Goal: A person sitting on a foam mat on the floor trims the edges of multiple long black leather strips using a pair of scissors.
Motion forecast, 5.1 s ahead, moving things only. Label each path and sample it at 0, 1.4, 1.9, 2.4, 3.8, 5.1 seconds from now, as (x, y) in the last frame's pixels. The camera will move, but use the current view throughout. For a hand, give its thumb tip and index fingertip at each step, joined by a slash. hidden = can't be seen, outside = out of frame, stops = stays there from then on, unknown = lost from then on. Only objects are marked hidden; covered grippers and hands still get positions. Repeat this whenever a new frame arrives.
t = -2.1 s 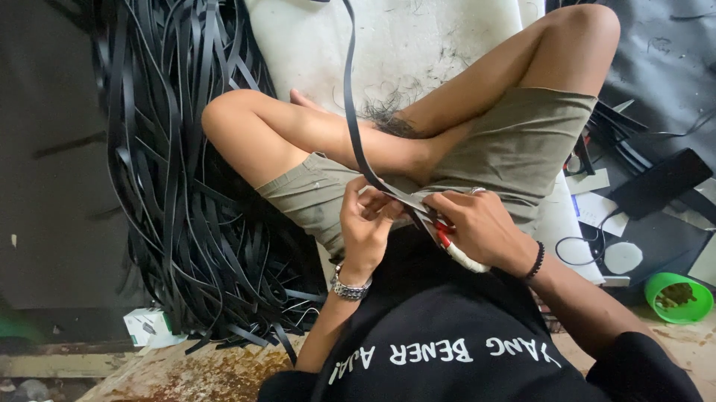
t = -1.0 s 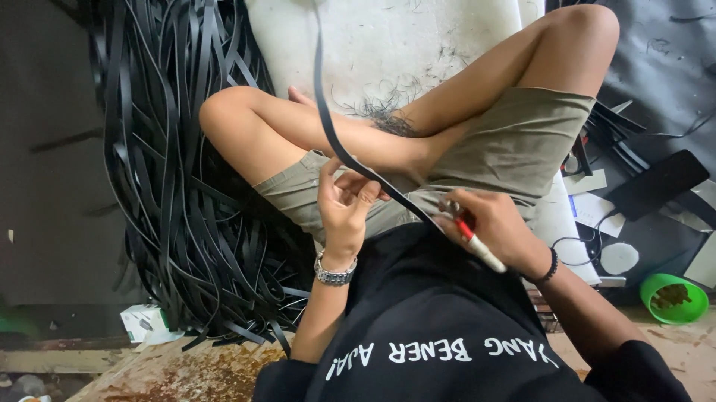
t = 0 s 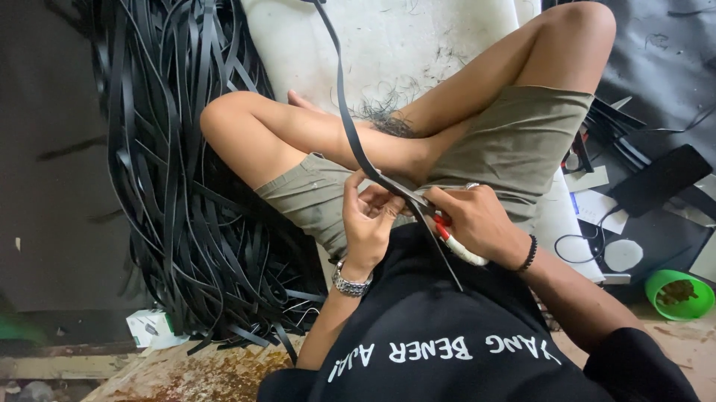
scissors with red and white handles: (439, 223) (443, 224) (441, 222) (457, 216) (442, 221) (468, 226)
long black leather strip: (351, 134) (344, 142) (351, 144) (362, 143) (351, 153) (341, 156)
left hand: (399, 198)/(374, 172) (390, 191)/(359, 163) (398, 198)/(370, 166) (406, 199)/(381, 167) (393, 193)/(369, 167) (374, 180)/(347, 154)
right hand: (430, 219)/(441, 216) (433, 228)/(433, 215) (437, 218)/(440, 216) (426, 211)/(442, 220) (433, 212)/(440, 208) (446, 221)/(453, 208)

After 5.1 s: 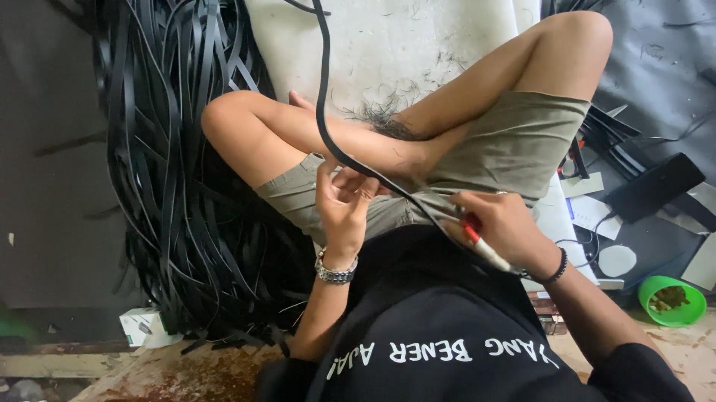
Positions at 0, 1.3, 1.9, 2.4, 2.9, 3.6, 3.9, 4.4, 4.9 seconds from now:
scissors with red and white handles: (468, 228) (444, 220) (456, 227) (451, 223) (440, 221) (452, 218) (453, 223) (455, 222) (440, 220)
long black leather strip: (341, 156) (367, 154) (368, 153) (354, 158) (362, 159) (372, 163) (384, 165) (355, 159) (368, 166)
left hand: (374, 180)/(348, 155) (412, 201)/(390, 176) (379, 174)/(366, 145) (377, 177)/(356, 153) (392, 190)/(374, 166) (401, 196)/(380, 168) (397, 189)/(385, 162) (375, 175)/(354, 152) (391, 190)/(370, 164)
right hand: (445, 223)/(453, 210) (438, 214)/(450, 215) (430, 221)/(444, 229) (438, 223)/(450, 214) (436, 220)/(442, 213) (434, 214)/(446, 213) (429, 219)/(440, 224) (444, 224)/(445, 207) (436, 215)/(441, 213)

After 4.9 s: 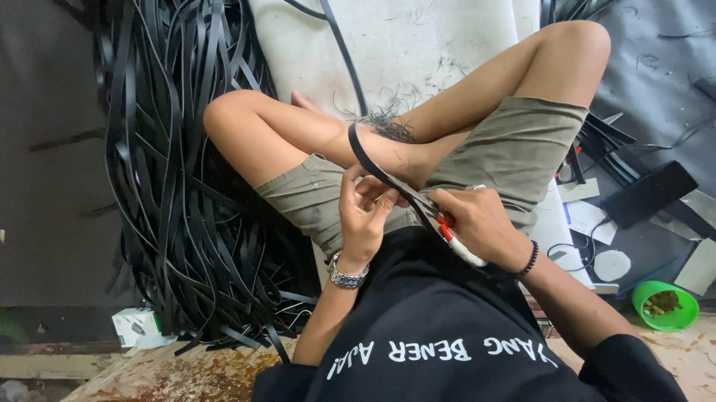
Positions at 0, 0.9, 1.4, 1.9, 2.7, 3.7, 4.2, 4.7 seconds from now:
scissors with red and white handles: (442, 222) (469, 207) (441, 223) (441, 222) (470, 222) (440, 222) (448, 226) (452, 223)
long black leather strip: (371, 168) (370, 165) (374, 169) (378, 170) (386, 176) (389, 179) (400, 183) (401, 182)
left hand: (393, 192)/(374, 166) (379, 175)/(362, 149) (391, 185)/(369, 159) (402, 192)/(380, 166) (378, 174)/(360, 146) (403, 193)/(383, 163) (393, 180)/(381, 147) (388, 175)/(371, 144)

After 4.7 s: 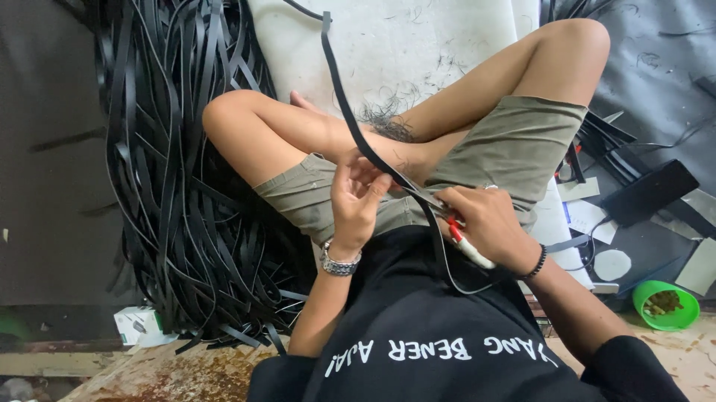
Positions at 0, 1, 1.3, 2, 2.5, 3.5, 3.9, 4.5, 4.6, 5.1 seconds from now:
scissors with red and white handles: (452, 223) (454, 207) (448, 222) (437, 215) (436, 214) (457, 218) (436, 212) (435, 215) (437, 214) (448, 224)
long black leather strip: (402, 182) (405, 190) (412, 197) (419, 208) (422, 215) (423, 221) (424, 232) (423, 237) (423, 240) (422, 247)
left hand: (388, 176)/(371, 144) (396, 189)/(374, 160) (389, 180)/(374, 149) (390, 181)/(369, 163) (400, 189)/(380, 164) (372, 169)/(353, 136) (391, 183)/(362, 145) (400, 193)/(370, 155) (401, 193)/(371, 156) (380, 178)/(360, 142)
right hand: (439, 217)/(442, 206) (425, 202)/(444, 208) (428, 216)/(442, 218) (427, 213)/(445, 211) (428, 208)/(442, 208) (435, 208)/(442, 202) (428, 205)/(437, 203) (428, 211)/(441, 210) (428, 209)/(442, 209) (423, 217)/(436, 225)

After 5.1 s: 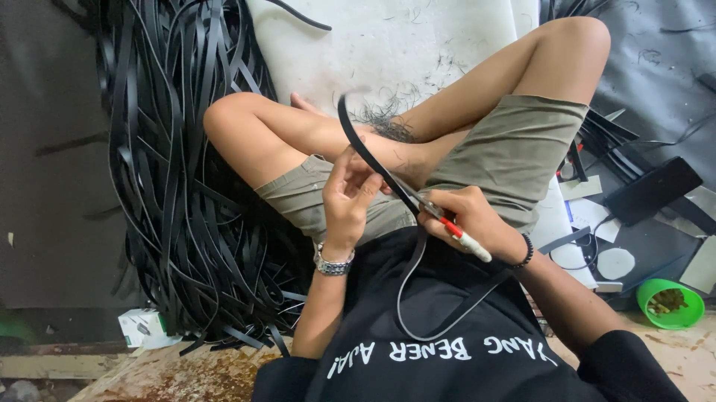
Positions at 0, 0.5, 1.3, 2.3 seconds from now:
scissors with red and white handles: (445, 222) (436, 214) (445, 205) (435, 212)
long black leather strip: (420, 246) (414, 255) (410, 266) (401, 275)
left hand: (377, 177)/(357, 142) (388, 184)/(359, 145) (399, 193)/(368, 152) (388, 183)/(357, 146)
right hand: (420, 216)/(433, 223) (424, 210)/(434, 204) stops

